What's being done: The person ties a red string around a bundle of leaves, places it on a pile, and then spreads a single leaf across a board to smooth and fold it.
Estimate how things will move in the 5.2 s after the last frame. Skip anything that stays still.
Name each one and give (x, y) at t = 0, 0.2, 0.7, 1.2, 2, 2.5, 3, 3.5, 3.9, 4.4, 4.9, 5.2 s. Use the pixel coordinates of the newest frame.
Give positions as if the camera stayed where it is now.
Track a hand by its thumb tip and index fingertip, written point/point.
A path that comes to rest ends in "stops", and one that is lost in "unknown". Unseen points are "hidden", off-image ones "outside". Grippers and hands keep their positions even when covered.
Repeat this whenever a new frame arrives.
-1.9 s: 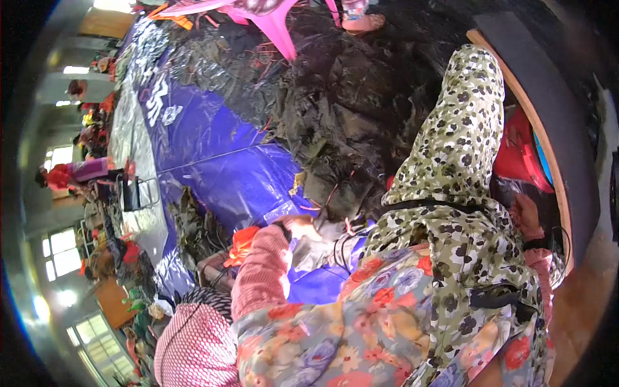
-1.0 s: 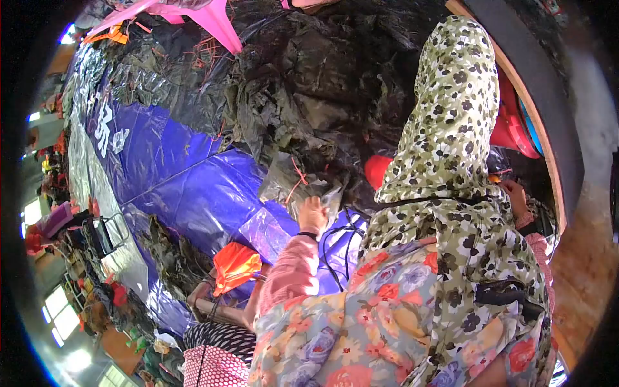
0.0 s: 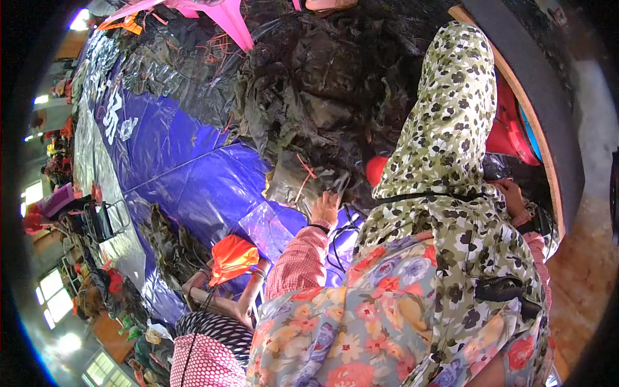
long olive-brown kelp leaf: hidden hidden hidden hidden hidden hidden hidden hidden (320, 104) (304, 68) hidden hidden
left hand: (333, 212)/(335, 197) (334, 224)/(335, 216) (334, 198)/(333, 181) (331, 212)/(324, 208) (232, 159)/(224, 162) (376, 94)/(376, 94) (332, 64)/(335, 60) (312, 70)/(319, 66) (324, 131)/(322, 129) (211, 36)/(212, 19) unknown
right hand: (496, 186)/(496, 186) (495, 185)/(494, 185) (495, 185)/(495, 185) (494, 185)/(493, 184) (493, 188)/(493, 189) (494, 198)/(491, 204) (493, 199)/(489, 202) (491, 195)/(488, 199) (494, 199)/(491, 203) (488, 189)/(484, 191) (500, 173)/(497, 173) (523, 136)/(519, 132)

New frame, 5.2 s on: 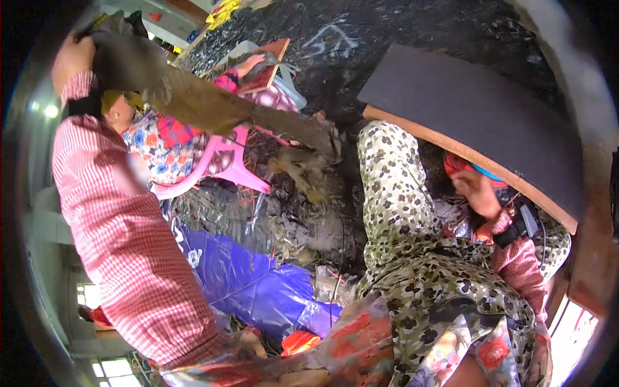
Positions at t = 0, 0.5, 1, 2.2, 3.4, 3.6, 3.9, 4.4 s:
long olive-brown kelp leaf: (227, 111) (216, 20) hidden (522, 121) (523, 117) (548, 85) (525, 140) (527, 138)
right hand: (457, 184)/(455, 180) (359, 123)/(367, 90) unknown

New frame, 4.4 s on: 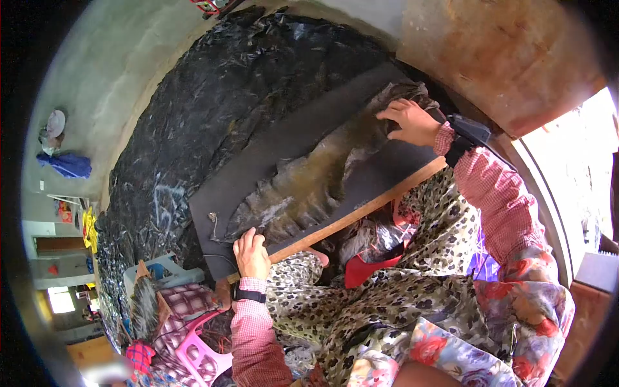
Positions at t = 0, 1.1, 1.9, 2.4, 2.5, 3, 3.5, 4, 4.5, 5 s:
long olive-brown kelp leaf: (324, 169) (333, 194) (307, 178) (309, 173) (311, 172) (333, 158) (349, 160) (350, 149) (370, 143) (379, 135)
left hand: (262, 248)/(262, 240) (262, 255)/(258, 248) (223, 237)/(215, 234) (233, 244)/(224, 234) (259, 241)/(258, 233) (271, 245)/(266, 235) (276, 240)/(276, 235) (433, 159)/(428, 140) (430, 157)/(435, 154) (427, 130)/(427, 126)
right hand: (390, 129)/(386, 119) (316, 169)/(315, 158) (325, 205)/(319, 198) (327, 211)/(319, 200) (327, 210)/(320, 200) (392, 153)/(390, 145) (444, 126)/(446, 123) (431, 92)/(428, 91) (414, 70)/(412, 68) (458, 132)/(455, 118)

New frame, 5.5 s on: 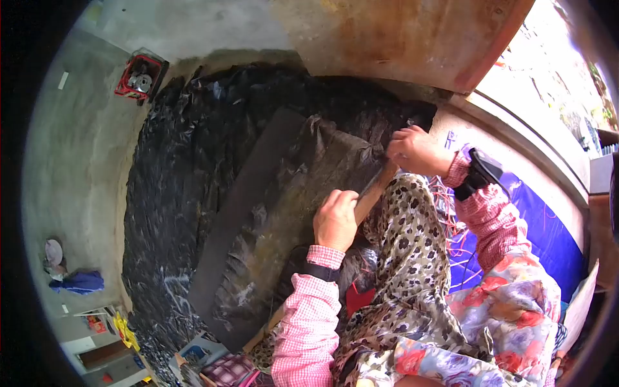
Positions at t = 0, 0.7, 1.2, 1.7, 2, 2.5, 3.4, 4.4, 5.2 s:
long olive-brown kelp leaf: (290, 218) (290, 221) (292, 218) (273, 247) (258, 271) (262, 259) (266, 260) (263, 262) (268, 253)
left hand: (353, 201)/(353, 195) (346, 232)/(342, 214) (349, 237)/(347, 225) (268, 321)/(262, 313) (216, 379)/(211, 376) (232, 304)/(237, 308) (229, 319)/(235, 319) (239, 319)/(231, 312) (252, 321)/(247, 316)
right hand: (395, 158)/(392, 152) (379, 136)/(384, 144) (395, 143)/(402, 144) (288, 182)/(277, 162) (285, 238)/(270, 222) (253, 318)/(240, 309) (262, 309)/(247, 300) (262, 308)/(247, 299) (271, 309)/(251, 299)

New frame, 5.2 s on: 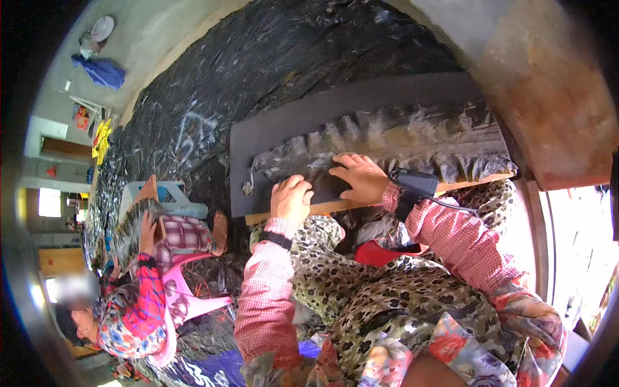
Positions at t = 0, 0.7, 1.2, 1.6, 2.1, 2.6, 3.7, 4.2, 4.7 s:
long olive-brown kelp leaf: (382, 147) (403, 145) (380, 142) (375, 142) (373, 129) stops
short ragged kelp piece: hidden hidden hidden hidden hidden hidden hidden (298, 295) (232, 289)
left hand: (308, 192)/(307, 185) (306, 196)/(309, 176) (306, 198)/(309, 177) (300, 197)/(297, 179) (218, 284)/(213, 277) (317, 265)/(316, 264) (295, 285)/(292, 282) (310, 282)/(310, 280) (236, 309)/(238, 304)
right hand: (345, 196)/(333, 170) (444, 190)/(442, 182) (453, 105)/(452, 97) (439, 147)/(436, 136) (437, 140)/(433, 130) (396, 183)/(392, 176) (379, 223)/(379, 220) stops

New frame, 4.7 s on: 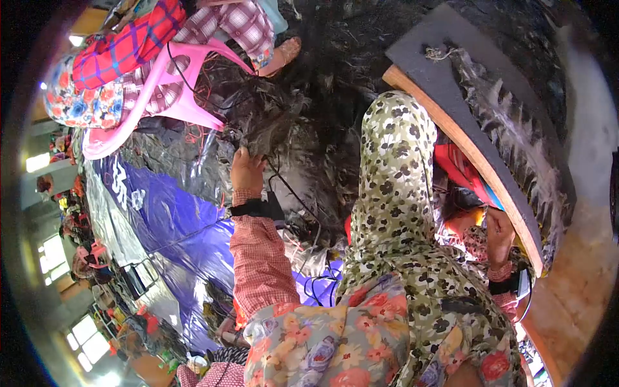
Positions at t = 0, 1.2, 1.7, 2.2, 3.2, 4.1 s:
short ragged kelp piece: (259, 121) (532, 209) (511, 201) (546, 198) (545, 189) (546, 195)
left hand: (243, 148)/(249, 144) (501, 183)/(490, 158) (486, 164)/(487, 151) (132, 74)/(138, 60) (533, 186)/(542, 169) (535, 195)/(544, 177)
right hand: (489, 217)/(490, 212) (546, 231)/(546, 220) (538, 227)/(533, 223) (560, 215)/(554, 200) (556, 211)/(561, 210) (560, 204)/(564, 196)

